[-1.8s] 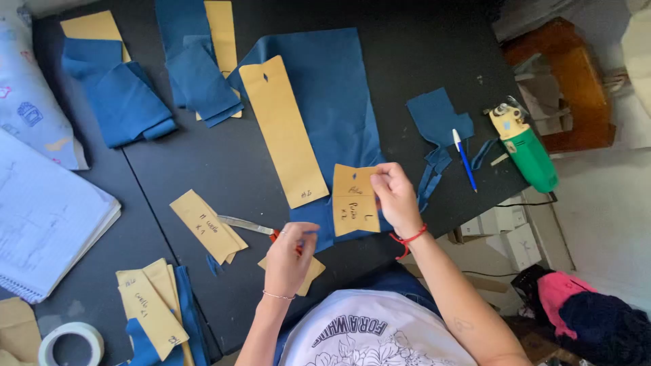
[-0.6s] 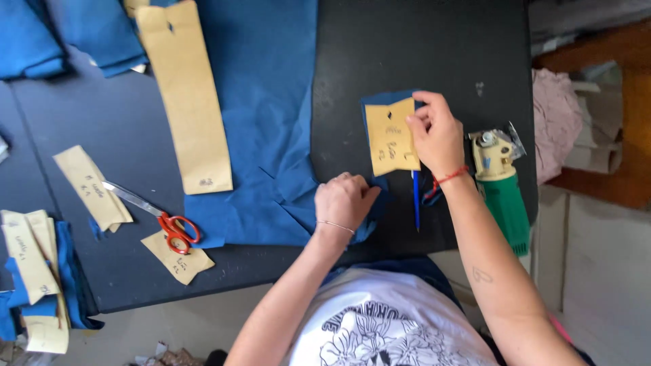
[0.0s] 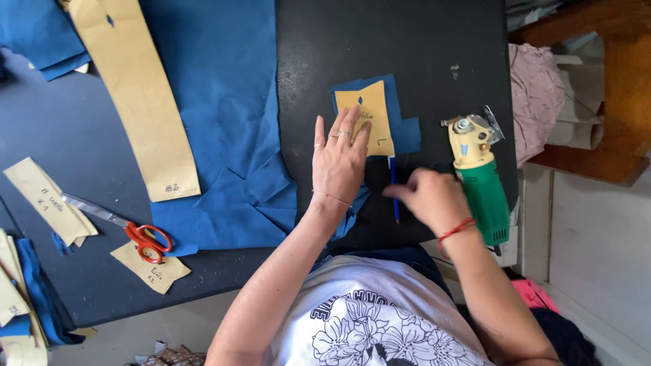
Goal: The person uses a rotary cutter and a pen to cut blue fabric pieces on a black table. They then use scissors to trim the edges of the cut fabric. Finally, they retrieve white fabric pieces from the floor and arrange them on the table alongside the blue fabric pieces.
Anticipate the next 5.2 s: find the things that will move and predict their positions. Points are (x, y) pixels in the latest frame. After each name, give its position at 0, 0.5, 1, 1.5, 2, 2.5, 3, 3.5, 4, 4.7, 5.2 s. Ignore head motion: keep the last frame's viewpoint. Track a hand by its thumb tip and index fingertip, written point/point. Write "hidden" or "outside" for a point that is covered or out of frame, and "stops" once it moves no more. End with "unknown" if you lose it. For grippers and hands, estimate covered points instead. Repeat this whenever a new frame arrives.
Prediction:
tan cuff pattern marked L: (368, 120) (362, 113) (360, 114) (355, 126) (355, 126) (366, 121) (250, 131) (222, 120) stops
tan cuff pattern marked M: (151, 266) (151, 266) (151, 266) (151, 266) (151, 266) (151, 266) (163, 265) (250, 181) (366, 120) (364, 120) (367, 114)
blue and white pen: (394, 186) (459, 156) (405, 122) (404, 118) (424, 119) (407, 122) (290, 147) (361, 143) (412, 103) (407, 102) (430, 102)
left hand: (364, 147)/(368, 125) (381, 147)/(380, 102) (379, 148)/(379, 101) (342, 141)/(342, 114) (239, 189)/(249, 190) (134, 250)/(114, 245) (164, 262)/(131, 272) (228, 187)/(216, 185) (347, 122)/(330, 106) (347, 126)/(334, 114) (371, 121)/(374, 104)
right hand: (385, 189)/(410, 194) (435, 159)/(434, 150) (392, 110)/(394, 98) (376, 125)/(380, 115) (414, 122)/(408, 96) (363, 143)/(391, 120) (258, 163)/(275, 150) (331, 169)/(336, 140) (382, 111)/(391, 100) (379, 110)/(386, 101) (424, 99)/(420, 75)

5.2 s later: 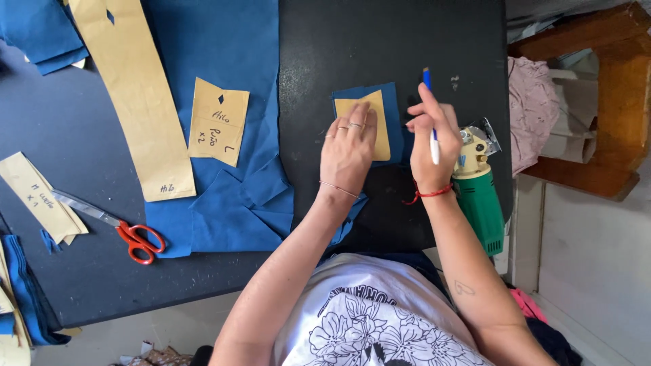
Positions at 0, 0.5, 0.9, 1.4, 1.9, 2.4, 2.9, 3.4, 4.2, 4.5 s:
tan cuff pattern marked M: (366, 122) (364, 124) (364, 124) (374, 142) (373, 124) (372, 120) (360, 124) (377, 123) (272, 113) (272, 113)
blue and white pen: (430, 115) (409, 131) (420, 199) (461, 175) (437, 106) (443, 91) (392, 94) (447, 108) (438, 221) (379, 251)
left hand: (370, 130)/(374, 114) (380, 153)/(381, 108) (381, 153)/(381, 108) (365, 136)/(358, 117) (348, 119)/(339, 127) (341, 115)/(335, 126) (340, 115)/(334, 127) (344, 121)/(340, 127) (352, 182)/(327, 148) (358, 174)/(344, 145)
right hand: (424, 111)/(421, 88) (401, 124)/(396, 109) (408, 185)/(399, 177) (436, 168)/(430, 154) (405, 107)/(416, 99) (439, 92)/(446, 59) (365, 96)/(366, 94) (419, 90)/(417, 91) (419, 220)/(435, 227) (466, 206)/(495, 192)

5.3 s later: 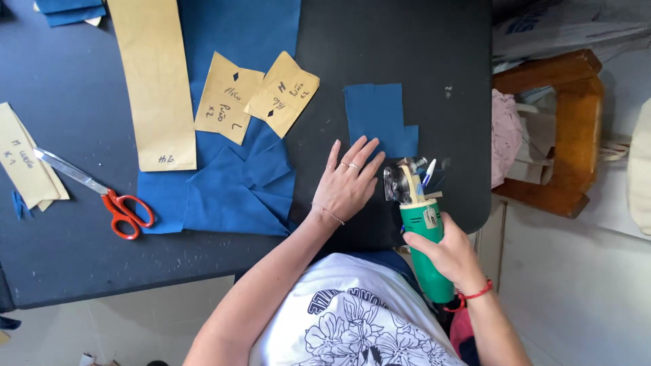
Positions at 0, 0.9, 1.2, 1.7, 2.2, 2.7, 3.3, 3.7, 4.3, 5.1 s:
green electric rotary cutter: (423, 230) (418, 200) (419, 189) (420, 169) (418, 147) (414, 122) (451, 112) (441, 84) (426, 76) (400, 69)
small blue fabric piece: (377, 120) (370, 114) (368, 114) (367, 114) (363, 115) (363, 116) (361, 107) (360, 99) stops
left hand: (375, 178)/(384, 152) (371, 175)/(385, 153) (371, 176)/(383, 156) (370, 176)/(382, 157) (370, 177)/(382, 158) (365, 172)/(380, 158) (378, 148)/(388, 136) (380, 142)/(388, 119) stops
right hand: (402, 236)/(423, 222) (394, 202)/(420, 192) (394, 191)/(420, 182) (395, 172)/(420, 164) (393, 149)/(417, 143) (379, 129)/(402, 121) (457, 141)/(455, 114) (460, 113)/(451, 87) (447, 103)/(433, 74) (419, 97)/(403, 66)

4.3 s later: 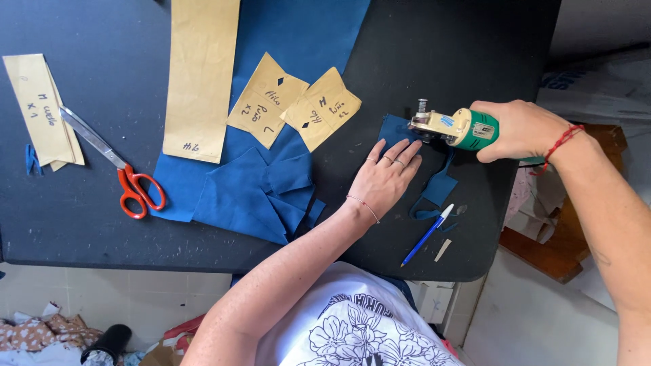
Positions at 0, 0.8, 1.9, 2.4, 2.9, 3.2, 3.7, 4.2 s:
green electric rotary cutter: (470, 130) (448, 120) (444, 219) (425, 204) (419, 214) (487, 249) (482, 238) (476, 247)
small blue fabric piece: (397, 135) (396, 138) (396, 163) (396, 163) (396, 163) (396, 163) (402, 163) (226, 124)
left hand: (403, 177)/(420, 158) (405, 176)/(419, 158) (368, 220)/(369, 212) (362, 222)/(365, 215) (363, 230)/(357, 226) (382, 184)/(379, 157) (402, 178)/(382, 174) (218, 132)/(189, 95)
right hand: (483, 160)/(474, 127) (458, 148)/(448, 113) (450, 249)/(449, 215) (432, 233)/(426, 197) (423, 244)/(411, 202) (465, 261)/(496, 246) (454, 249)/(503, 248) (358, 233)/(362, 208)

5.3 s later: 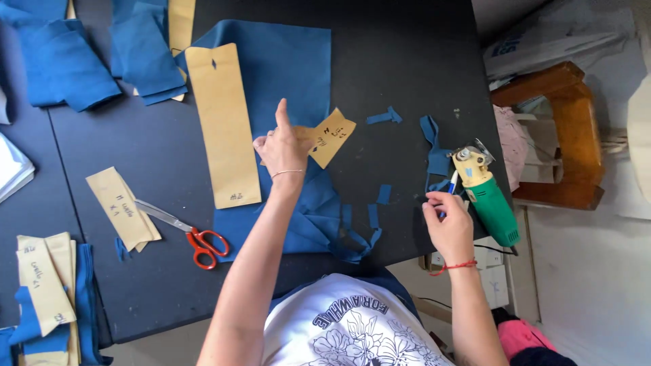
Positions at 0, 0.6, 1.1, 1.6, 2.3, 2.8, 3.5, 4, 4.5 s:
tan cuff pattern marked L: (303, 136) (235, 235) (224, 293) (173, 310) outside (107, 313) (141, 240) stops
tan cuff pattern marked M: (331, 137) (182, 210) (162, 286) (109, 292) outside (75, 265) (123, 202) stops
large blue fabric sheet: (280, 112) (280, 112) (280, 112) (280, 112) (280, 112) (280, 112) (284, 171) (290, 162) (290, 162)
long blue fabric scrap: (436, 158) (408, 138) (380, 143) (356, 216) (344, 211) (380, 211) (390, 264) (349, 229) (314, 262)
left hand: (310, 149)/(283, 104) (205, 229)/(184, 229) (185, 302)/(169, 306) (123, 318)/(107, 318) outside (27, 326)/outside (360, 266)/(348, 215) (341, 226)/(340, 203) (331, 256)/(315, 256)
right hand: (425, 206)/(427, 195) (416, 144)/(411, 142) (374, 144)/(371, 138) (361, 214)/(356, 201) (352, 209)/(347, 194) (387, 200)/(385, 192) (395, 253)/(398, 247) (354, 230)/(348, 210) (470, 192)/(493, 174)

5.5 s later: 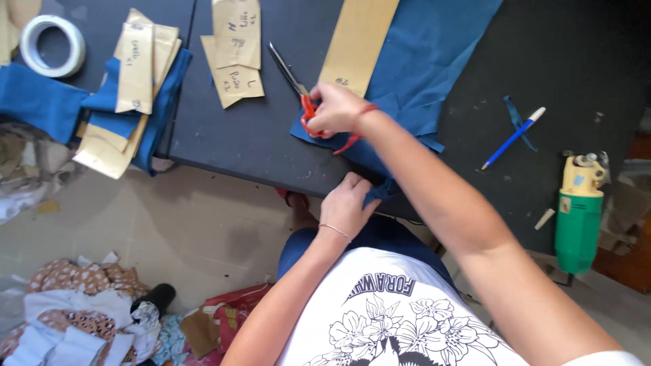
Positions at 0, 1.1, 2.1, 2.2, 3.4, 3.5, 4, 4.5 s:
red-handled scissors: (304, 97) (385, 216) (464, 198) (467, 196) (471, 203) (464, 200) (446, 149) (450, 139)
large blue fabric sheet: (412, 76) (412, 76) (412, 76) (412, 76) (420, 68) (420, 67) (428, 66) (423, 63)
long blue fabric scrap: (379, 192) (319, 209) hidden hidden hidden hidden hidden hidden
left hand: (376, 204)/(368, 190) (335, 212)/(329, 210) (323, 150)/(327, 150) (371, 157)/(375, 151) (410, 195)/(427, 149) (414, 174)/(421, 150) (428, 167)/(424, 150) (420, 164)/(416, 149)
right hand: (311, 131)/(308, 105) (393, 251)/(387, 233) (439, 222)/(451, 220) (444, 223)/(458, 213) (454, 222)/(457, 218) (454, 212)/(447, 215) (444, 150)/(421, 166) (446, 138)/(425, 160)

